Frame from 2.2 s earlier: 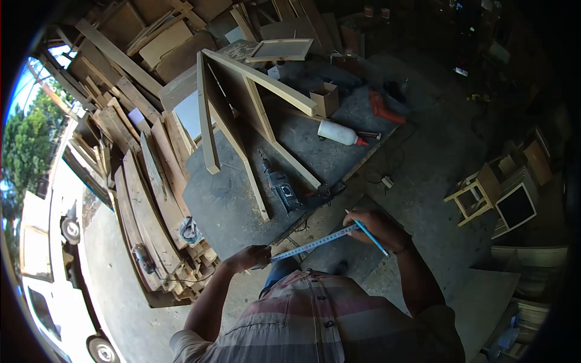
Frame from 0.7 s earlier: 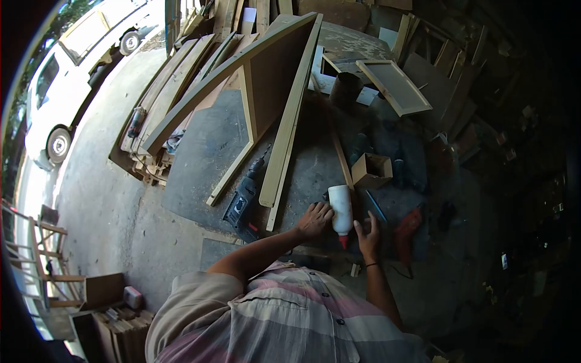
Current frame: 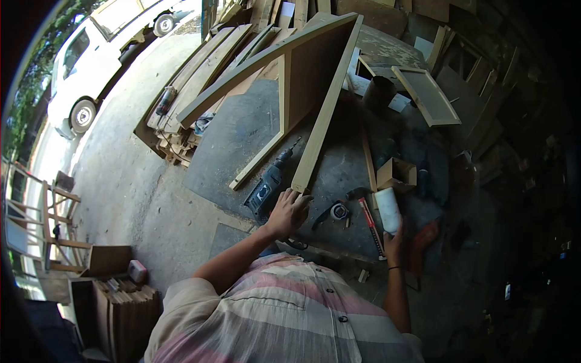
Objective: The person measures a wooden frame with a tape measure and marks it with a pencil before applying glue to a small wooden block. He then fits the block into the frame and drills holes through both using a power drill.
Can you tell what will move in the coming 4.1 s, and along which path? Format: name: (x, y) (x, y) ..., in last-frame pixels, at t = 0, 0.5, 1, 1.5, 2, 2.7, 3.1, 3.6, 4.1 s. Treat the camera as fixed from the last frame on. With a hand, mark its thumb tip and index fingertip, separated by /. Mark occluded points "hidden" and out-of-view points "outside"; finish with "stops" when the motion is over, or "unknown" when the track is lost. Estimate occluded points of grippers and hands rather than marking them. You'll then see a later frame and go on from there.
folding wooden frame with black panels: (310, 86) (291, 67) (295, 66) (309, 63) (311, 60) (295, 52) (275, 104) (268, 107) (260, 109)
dark blue power drill: (265, 189) (265, 189) (260, 193) (276, 251) (290, 312) (311, 307) (320, 304) (363, 304) (485, 294)
left hand: (306, 211)/(310, 198) (220, 98)/(207, 59) (259, 107)/(303, 86) (287, 113)/(333, 115) (328, 64)/(359, 45) unknown
right hand: (387, 232)/(401, 215) (259, 221)/(276, 193) (248, 212)/(269, 188) (249, 277)/(276, 263) (256, 311)/(294, 323) (270, 312)/(314, 320) (284, 317)/(338, 315) (318, 347)/(380, 323) outside

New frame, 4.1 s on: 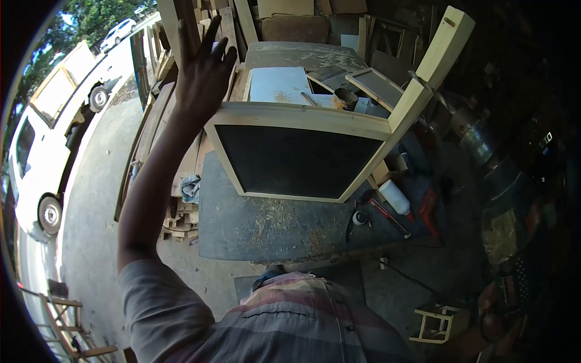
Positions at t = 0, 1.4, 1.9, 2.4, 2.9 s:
dark blue power drill: (504, 209) hidden hidden (308, 44) (310, 38)

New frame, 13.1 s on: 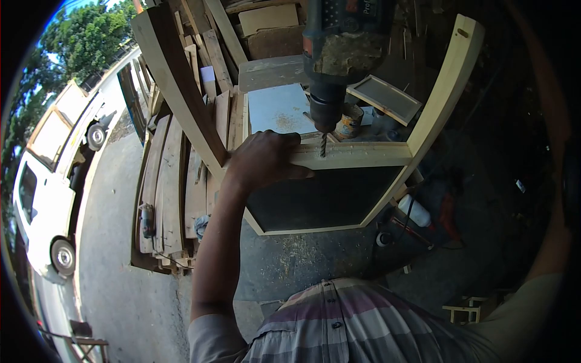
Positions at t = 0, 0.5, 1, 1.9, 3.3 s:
folding wooden frame with black panels: hidden (317, 194) (316, 194) (314, 194) (302, 203)
dark blue power drill: hidden (343, 44) (345, 43) (343, 44) (505, 104)

